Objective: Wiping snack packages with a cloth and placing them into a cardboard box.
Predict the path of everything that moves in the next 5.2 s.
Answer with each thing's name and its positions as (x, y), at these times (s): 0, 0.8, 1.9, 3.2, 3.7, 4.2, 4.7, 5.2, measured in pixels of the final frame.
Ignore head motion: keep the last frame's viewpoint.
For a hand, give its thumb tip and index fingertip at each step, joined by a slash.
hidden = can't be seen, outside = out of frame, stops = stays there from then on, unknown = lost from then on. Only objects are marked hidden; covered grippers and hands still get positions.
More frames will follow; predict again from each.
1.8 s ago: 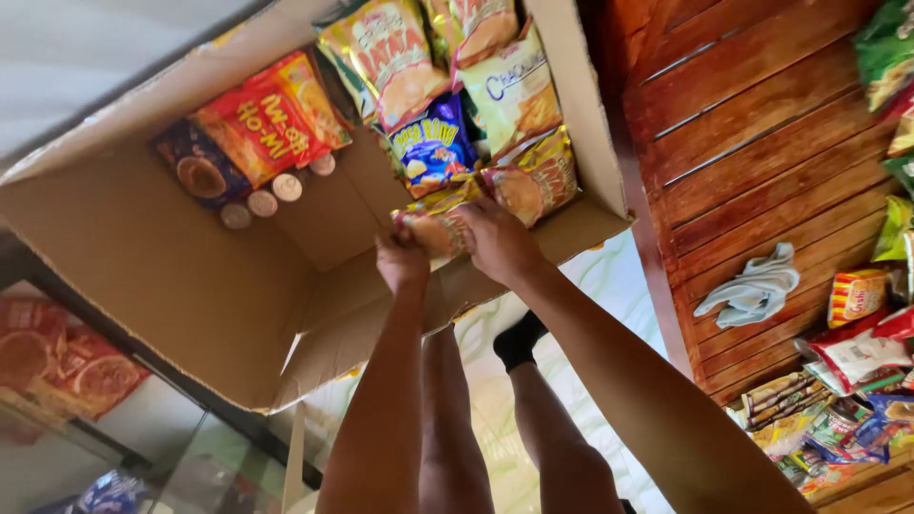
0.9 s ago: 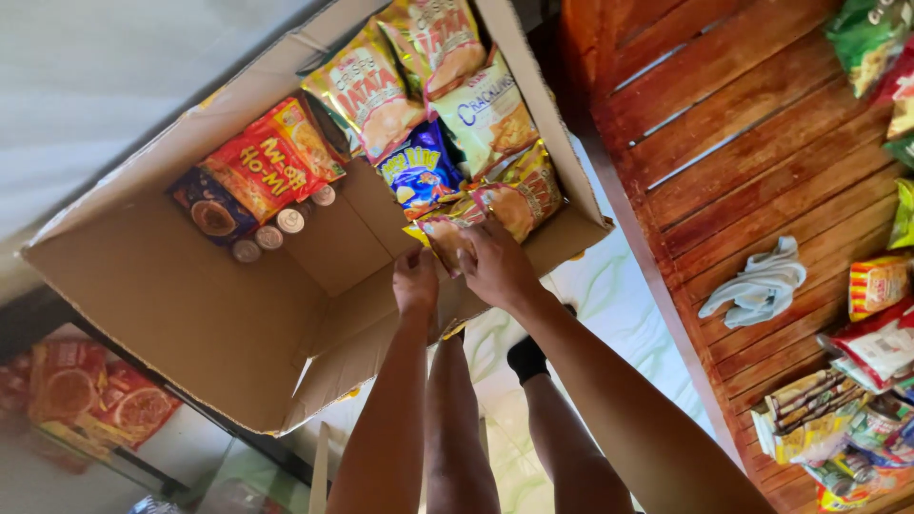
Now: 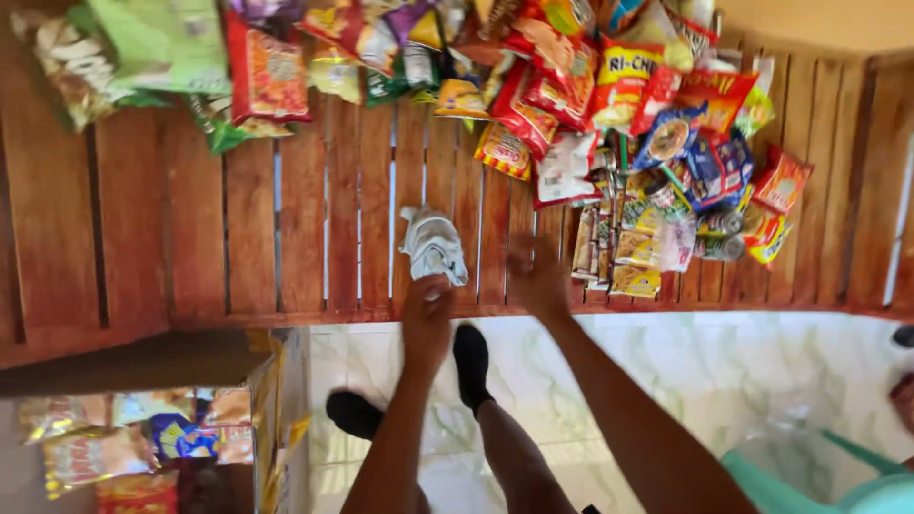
red Oishi cracker bag: (567, 168) (547, 147) (438, 289) (424, 360) outside outside outside outside
pale gray wiping cloth: (433, 246) (433, 246) (433, 246) (465, 369) (626, 476) outside outside hidden
left hand: (447, 294)/(439, 282) (533, 179)/(520, 151) (384, 281)/(406, 275) (457, 357)/(446, 324) outside outside outside outside
right hand: (514, 254)/(516, 238) (574, 145)/(584, 125) (477, 260)/(472, 276) (463, 381)/(450, 323) (673, 509)/(659, 430) unknown

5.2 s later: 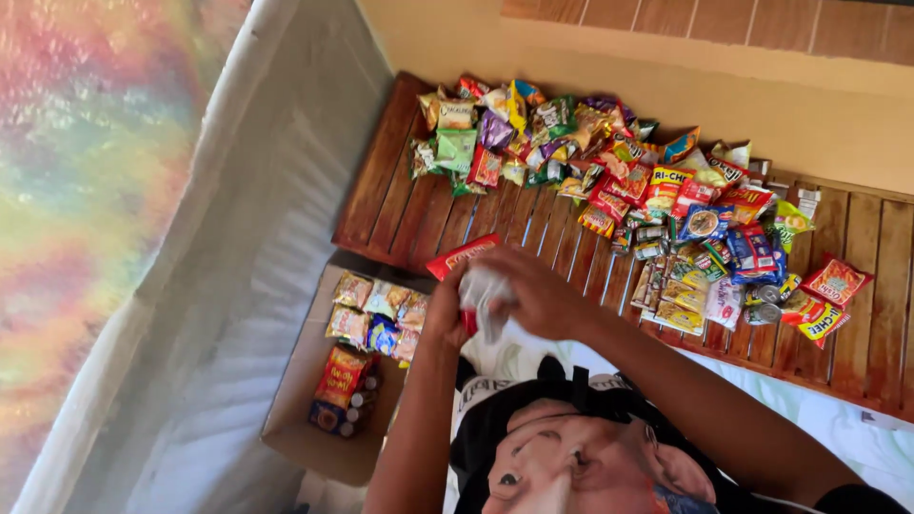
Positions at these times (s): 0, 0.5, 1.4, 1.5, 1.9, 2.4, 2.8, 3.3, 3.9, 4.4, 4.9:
red Oishi cracker bag: (466, 274) (470, 280) (457, 293) (462, 291) (443, 293) (459, 290) (465, 301) (444, 278) (442, 318) (446, 313) (432, 307)
pale gray wiping cloth: (486, 297) (489, 324) (453, 259) (460, 244) (483, 328) (446, 303) (493, 258) (487, 277) (483, 302) (456, 272) (497, 304)
left hand: (467, 261)/(487, 258) (451, 265)/(474, 261) (416, 267)/(454, 258) (418, 271)/(452, 262) (396, 288)/(436, 270) (424, 288)/(453, 279) (408, 298)/(445, 285) (422, 290)/(419, 287) (412, 308)/(429, 293) (419, 299)/(438, 298) (431, 301)/(441, 295)
right hand: (483, 307)/(477, 262) (513, 320)/(486, 301) (460, 271)/(455, 249) (469, 251)/(462, 233) (508, 325)/(473, 333) (450, 301)/(423, 283) (480, 236)/(474, 228) (460, 292)/(467, 255) (444, 283)/(456, 265) (445, 277)/(432, 257) (442, 294)/(442, 286)

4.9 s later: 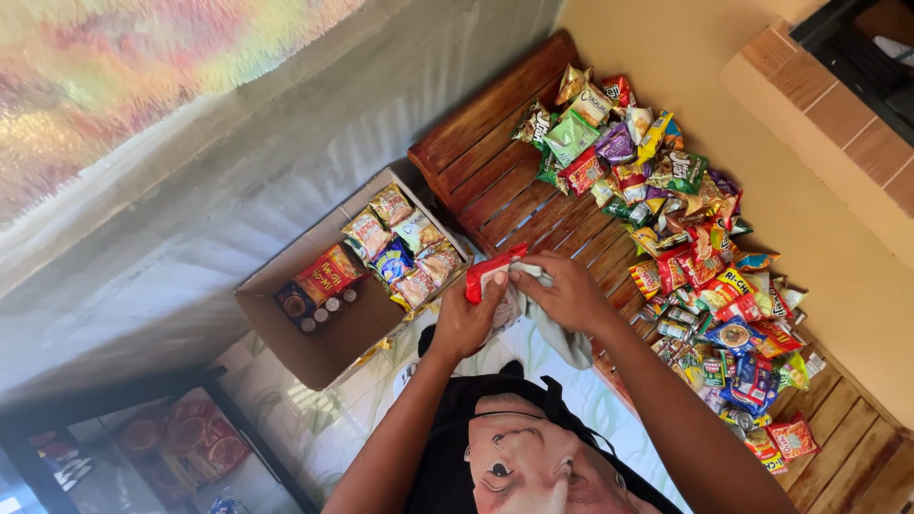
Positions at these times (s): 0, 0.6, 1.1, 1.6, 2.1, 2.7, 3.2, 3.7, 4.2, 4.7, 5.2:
red Oishi cracker bag: (494, 283) (491, 292) (495, 295) (492, 296) (501, 315) (518, 308) (489, 302) (493, 300) (497, 303) (494, 327) (519, 340)
pale gray wiping cloth: (554, 317) (541, 303) (557, 316) (547, 321) (504, 293) (556, 255) (500, 295) (508, 347) (517, 354) (502, 301) (530, 282)
left hand: (502, 278)/(506, 275) (476, 262)/(493, 271) (469, 255)/(497, 264) (468, 253)/(507, 263) (516, 309)/(520, 272) (525, 310)/(529, 290) (455, 267)/(503, 272) (448, 268)/(498, 270) (456, 267)/(505, 273) (514, 311)/(511, 280) (513, 342)/(530, 313)
right hand: (514, 277)/(514, 268) (514, 264)/(520, 250) (517, 291)/(517, 276) (530, 332)/(525, 317) (507, 298)/(500, 258) (551, 235)/(558, 196) (504, 334)/(472, 321) (505, 340)/(494, 327) (500, 359)/(513, 339) (494, 356)/(481, 277) (517, 301)/(523, 263)

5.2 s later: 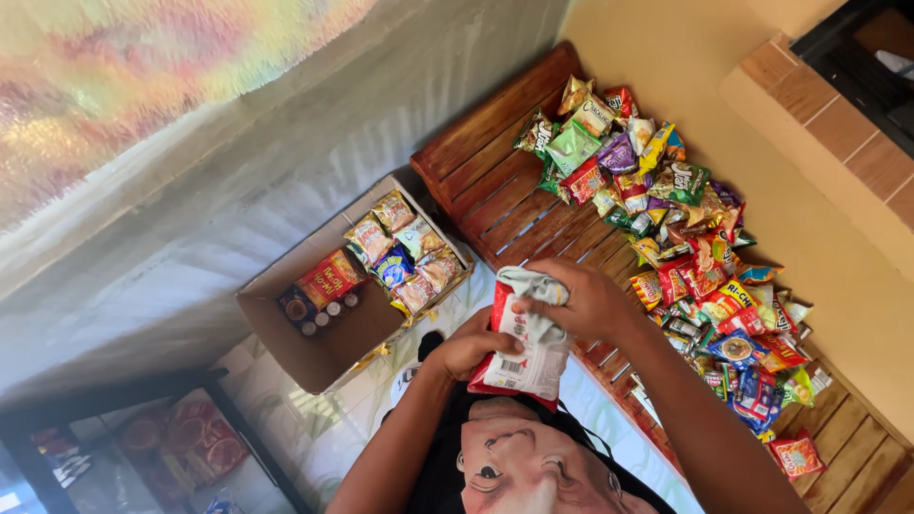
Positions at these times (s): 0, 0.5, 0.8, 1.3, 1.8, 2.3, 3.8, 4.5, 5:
red Oishi cracker bag: (521, 347) (514, 348) (516, 361) (527, 351) (513, 343) (543, 327) (526, 298) (519, 282) (521, 292)
pale gray wiping cloth: (534, 290) (526, 313) (528, 318) (553, 279) (538, 288) (568, 280) (541, 294) (549, 332) (500, 327)
left hand: (515, 349)/(533, 321) (524, 347)/(534, 317) (524, 367)/(531, 346) (521, 370)/(534, 343) (512, 359)/(526, 324) (554, 326)/(553, 310) (523, 282)/(541, 282) (487, 260)/(503, 262) (505, 269)/(521, 278)
right hand: (520, 309)/(528, 271) (508, 312)/(507, 268) (504, 316)/(516, 299) (560, 259)/(542, 263) (528, 309)/(544, 291) (586, 266)/(597, 260) (566, 294)/(570, 256) (558, 314)/(562, 302) (530, 372)/(518, 336)

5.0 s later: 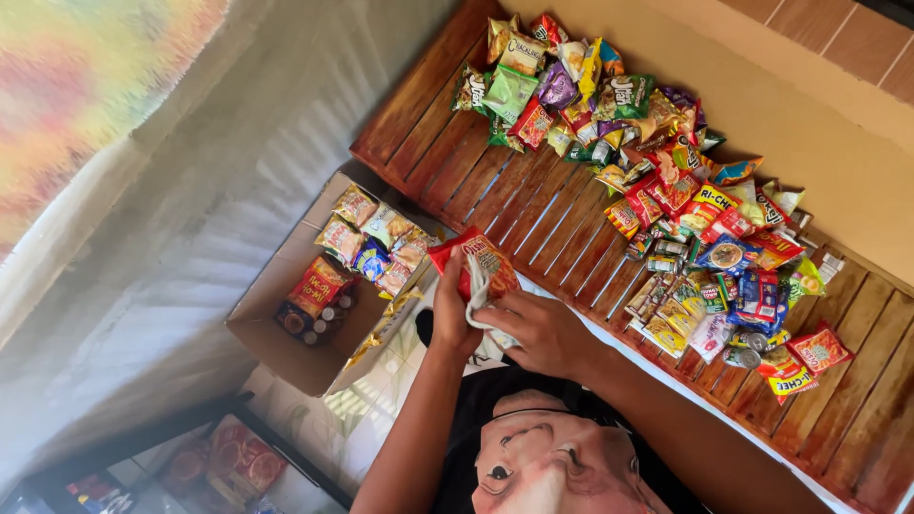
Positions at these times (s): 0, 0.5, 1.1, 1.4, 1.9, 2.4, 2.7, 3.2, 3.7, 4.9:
red Oishi cracker bag: (478, 271) (492, 313) (522, 340) (512, 334) (497, 302) (532, 260) (523, 256) (424, 299) (372, 291) (378, 285)
pale gray wiping cloth: (486, 307) (499, 281) (552, 293) (552, 293) (548, 283) (561, 238) (547, 248) stops
left hand: (456, 255)/(475, 258) (461, 268)/(509, 264) (501, 301)/(534, 310) (486, 298)/(521, 304) (479, 283)/(498, 289) (515, 246)/(524, 249) (497, 246)/(506, 246) (401, 319)/(406, 318) (383, 318)/(381, 319) (372, 300)/(383, 304)
right hand: (503, 347)/(479, 317) (495, 300)/(484, 263) (534, 254)/(534, 271) (550, 262)/(544, 265) (547, 263)/(548, 261) (552, 234)/(563, 232) (532, 238)/(536, 240) (434, 280)/(435, 283) (380, 280)/(379, 268) (386, 295)/(376, 279)

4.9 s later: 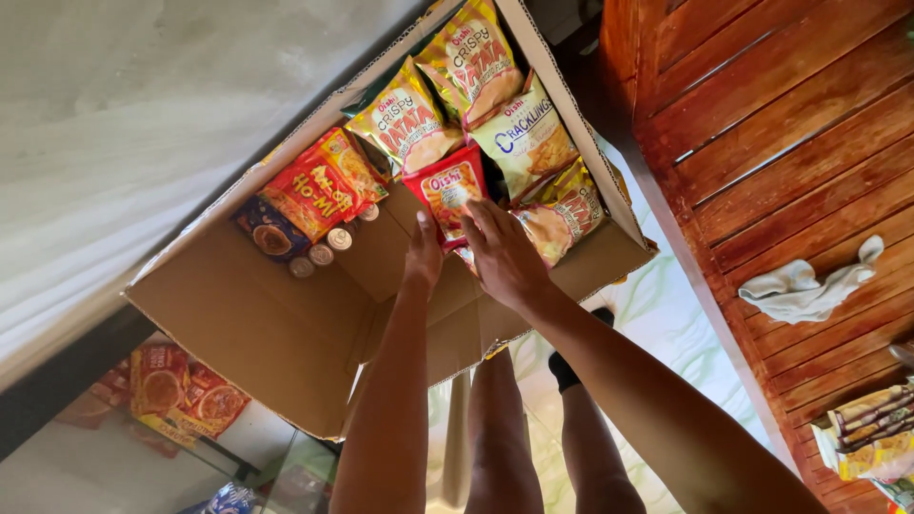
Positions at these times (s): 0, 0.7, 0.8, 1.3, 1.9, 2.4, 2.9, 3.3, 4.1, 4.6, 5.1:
red Oishi cracker bag: (450, 196) (449, 191) (453, 193) (464, 137) stops
pale gray wiping cloth: (807, 287) (807, 287) (807, 287) (807, 287) (807, 287) (807, 287) (807, 287) (807, 287) (801, 253) (783, 316) outside
red Oishi cracker bag: outside outside outside outside outside outside (908, 321) (777, 337) (681, 312) (673, 317) outside
left hand: (422, 212)/(432, 210) (444, 203)/(451, 203) (439, 203)/(437, 207) (482, 262)/(477, 271) (801, 344)/(795, 335) outside (889, 311)/(882, 309) (764, 296)/(751, 306) (696, 318)/(676, 300) (682, 294)/(673, 286) outside
right hand: (473, 255)/(468, 211) (479, 245)/(479, 205) (483, 248)/(483, 208) (608, 275)/(607, 261) (812, 381)/(818, 366) outside outside/(912, 370) (830, 366)/(803, 359) (780, 286)/(807, 272) (817, 344)/(848, 309) outside

